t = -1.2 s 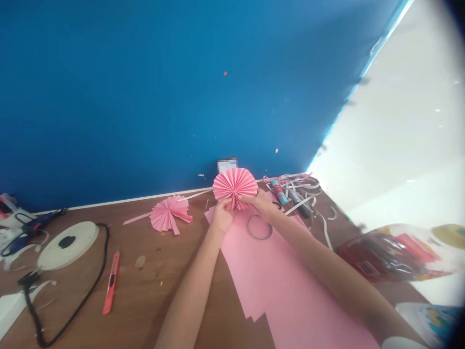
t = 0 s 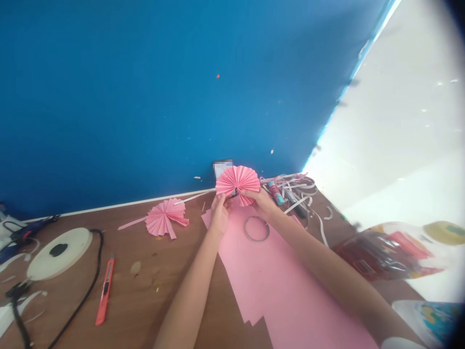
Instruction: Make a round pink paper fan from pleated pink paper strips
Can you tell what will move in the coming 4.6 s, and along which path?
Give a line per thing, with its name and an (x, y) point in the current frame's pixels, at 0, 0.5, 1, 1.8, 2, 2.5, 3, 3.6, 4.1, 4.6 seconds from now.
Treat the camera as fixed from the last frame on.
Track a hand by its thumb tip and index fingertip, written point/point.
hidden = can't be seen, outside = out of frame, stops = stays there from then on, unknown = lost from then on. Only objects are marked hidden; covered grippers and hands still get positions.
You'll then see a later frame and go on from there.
round pink pleated paper fan: (238, 184) (236, 186) (235, 186) (224, 183) (224, 183) (225, 187) (219, 186) (231, 185) (243, 189) (235, 189)
left hand: (225, 195)/(225, 193) (237, 203)/(232, 192) (237, 204)/(231, 194) (229, 199)/(226, 202) (228, 199)/(225, 198) (232, 202)/(229, 201) (228, 200)/(227, 202) (235, 204)/(234, 199) (240, 207)/(238, 201) (233, 200)/(235, 196)
right hand: (243, 193)/(242, 186) (241, 195)/(240, 186) (240, 196)/(240, 187) (251, 195)/(248, 188) (259, 192)/(255, 186) (261, 206)/(257, 202) (271, 212)/(263, 206) (261, 195)/(258, 193) (264, 169)/(256, 176) (248, 184)/(248, 185)

